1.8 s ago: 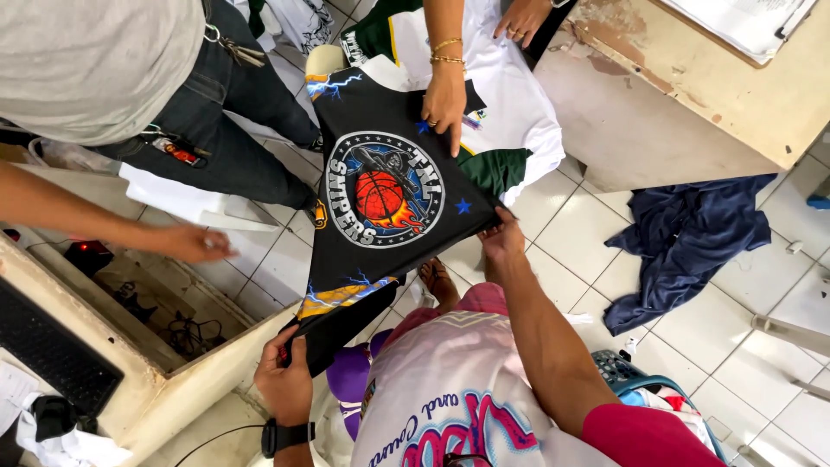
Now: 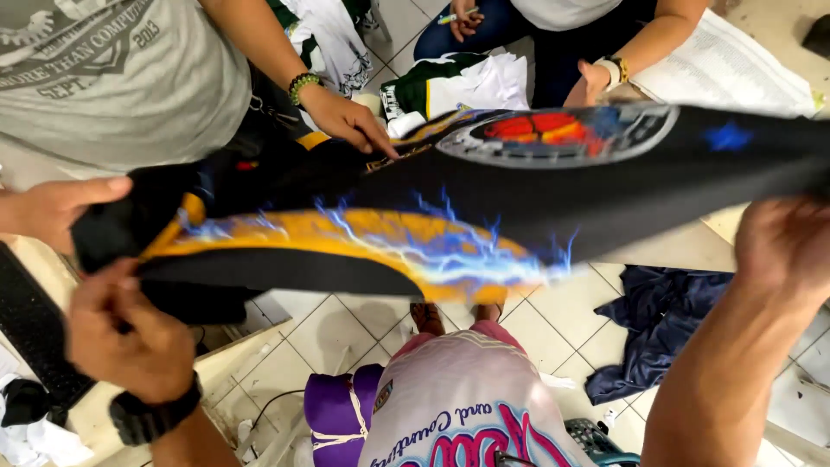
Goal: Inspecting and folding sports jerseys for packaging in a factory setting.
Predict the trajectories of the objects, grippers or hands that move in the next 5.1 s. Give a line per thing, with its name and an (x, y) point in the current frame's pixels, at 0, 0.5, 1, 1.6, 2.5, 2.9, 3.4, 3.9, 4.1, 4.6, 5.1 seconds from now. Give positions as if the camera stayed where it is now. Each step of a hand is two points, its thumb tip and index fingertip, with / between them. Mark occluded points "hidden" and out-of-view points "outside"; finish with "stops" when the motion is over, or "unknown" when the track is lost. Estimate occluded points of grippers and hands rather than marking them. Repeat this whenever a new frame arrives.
black basketball-print jersey panel: (480, 188) (408, 182) (393, 60) (422, 161) (424, 162) (420, 171) (410, 177) stops
bunch of black fabric strips: (195, 301) (285, 272) (295, 268) (306, 264) (319, 279) (308, 289) (328, 294) (320, 289) stops
left hand: (119, 274)/(123, 269) (190, 162)/(193, 165) (88, 124)/(94, 110) (253, 225)/(257, 225) (262, 259)/(252, 257) (257, 262)/(253, 261) (260, 266)/(256, 264) (254, 268)/(251, 267) stops
right hand: outside/(826, 146) (623, 119)/(620, 120) (727, 29)/(707, 31) (558, 207)/(562, 210) (556, 238)/(561, 237) (554, 247)/(554, 243) (489, 256)/(496, 220) (494, 257)/(495, 220) (495, 252)/(499, 217) (494, 246)/(498, 219) (485, 246)/(494, 214)

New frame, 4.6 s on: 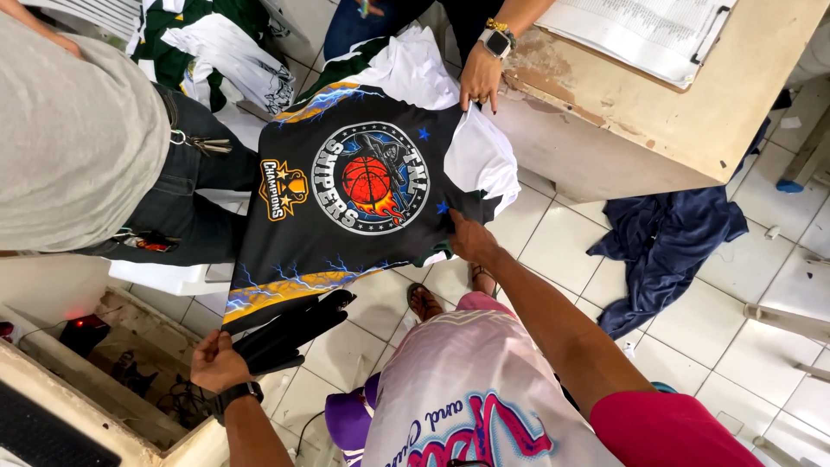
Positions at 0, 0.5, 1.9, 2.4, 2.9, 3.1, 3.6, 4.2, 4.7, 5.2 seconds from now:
bunch of black fabric strips: (292, 332) (298, 331) (300, 323) (300, 323) (299, 324) (302, 325) (308, 328) (304, 329) (297, 334) (308, 327)
right hand: (452, 237)/(449, 208) (443, 241)/(444, 205) (425, 238)/(419, 199) (426, 237)/(422, 201) (456, 267)/(458, 257) (503, 290)/(499, 282) (519, 308)/(522, 306) (517, 313)/(519, 310) (516, 309)/(518, 308) (512, 306)/(516, 303)

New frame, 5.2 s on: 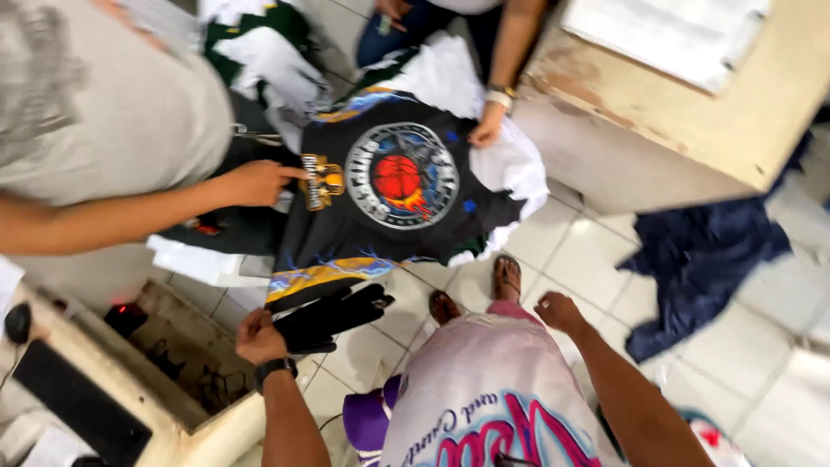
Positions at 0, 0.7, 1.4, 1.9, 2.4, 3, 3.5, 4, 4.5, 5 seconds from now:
right hand: (534, 309)/(537, 307) (537, 311)/(540, 307) (538, 310)/(541, 307) (537, 309)/(541, 306) (537, 308)/(540, 305) (534, 309)/(538, 305) (535, 309)/(538, 306) (533, 306)/(535, 303) (510, 262)/(510, 259) (491, 243)/(499, 210)

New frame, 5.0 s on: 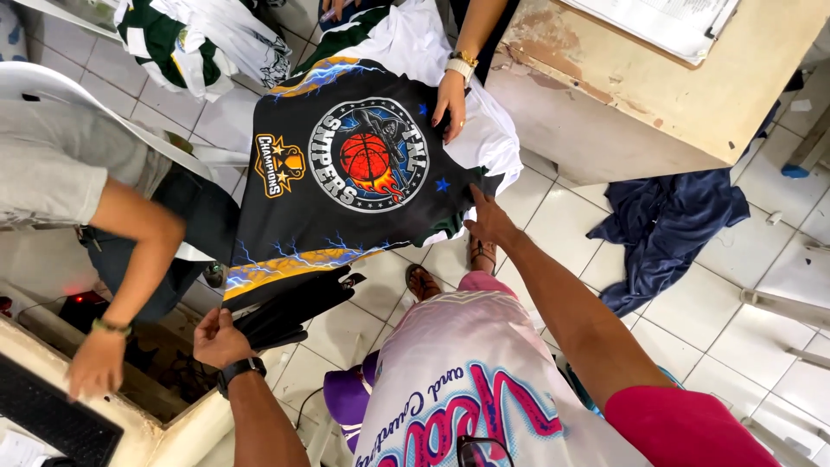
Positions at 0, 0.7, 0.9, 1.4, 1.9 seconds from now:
left hand: (223, 309)/(218, 309) (227, 308)/(219, 309) (227, 307)/(220, 308) (231, 310)/(223, 310) (253, 296)/(249, 293)
right hand: (466, 220)/(473, 185) (450, 223)/(449, 188) (451, 232)/(449, 193) (461, 241)/(465, 210) (533, 300)/(544, 294)

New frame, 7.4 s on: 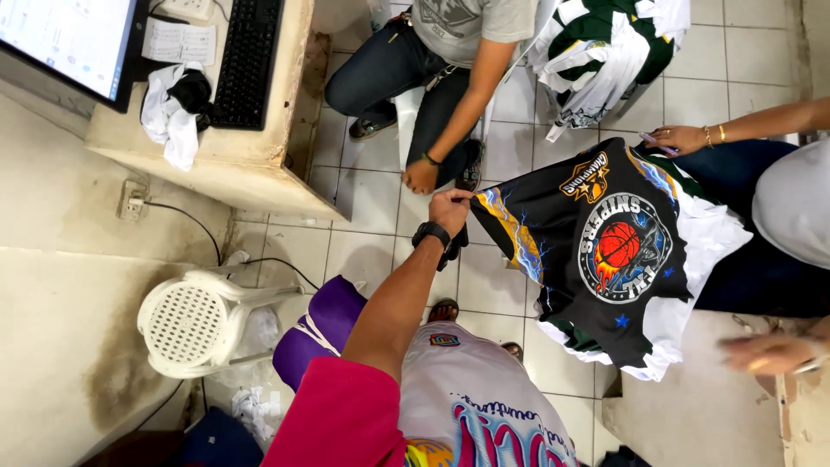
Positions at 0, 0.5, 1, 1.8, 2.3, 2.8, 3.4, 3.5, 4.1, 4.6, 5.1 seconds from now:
black basketball-print jersey panel: (610, 237) (599, 230) (598, 229) (599, 236) (592, 232) (584, 230) (584, 230) (583, 231) (586, 227) (599, 231) (613, 241)
bunch of black fabric strips: (454, 246) (453, 242) (457, 246) (459, 254) (450, 249) (443, 250) (440, 250) (438, 250) (437, 249) (447, 251) (471, 267)
left hand: (466, 201)/(474, 196) (449, 196)/(452, 189) (443, 193)/(442, 185) (435, 198)/(439, 193) (427, 188)/(422, 178) (420, 188)/(414, 179) (421, 196)/(415, 189) (418, 196)/(413, 188) (422, 199)/(420, 189) (438, 204)/(438, 193) (470, 220)/(474, 210)

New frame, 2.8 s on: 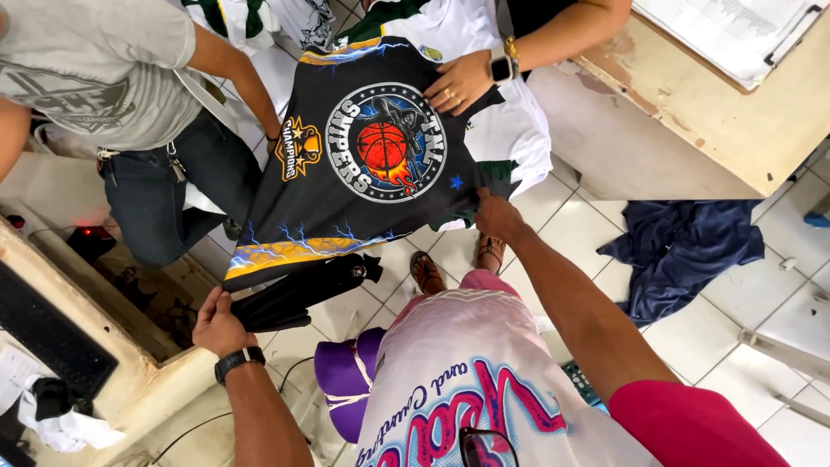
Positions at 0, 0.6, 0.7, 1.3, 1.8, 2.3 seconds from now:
black basketball-print jersey panel: (368, 157) (370, 156) (371, 157) (361, 160) (354, 166) (335, 193)
bunch of black fabric strips: (305, 293) (306, 293) (306, 294) (295, 302) (289, 308) (293, 317)
left hand: (226, 290)/(219, 287) (239, 289)/(234, 285) (240, 290)/(234, 285) (238, 294)/(231, 287) (239, 294)/(231, 286) (248, 295)/(244, 285)
right hand: (476, 217)/(479, 190) (477, 222)/(482, 201) (477, 223)/(483, 206) (521, 319)/(531, 311) (530, 336)/(533, 328) (544, 325)/(548, 319)

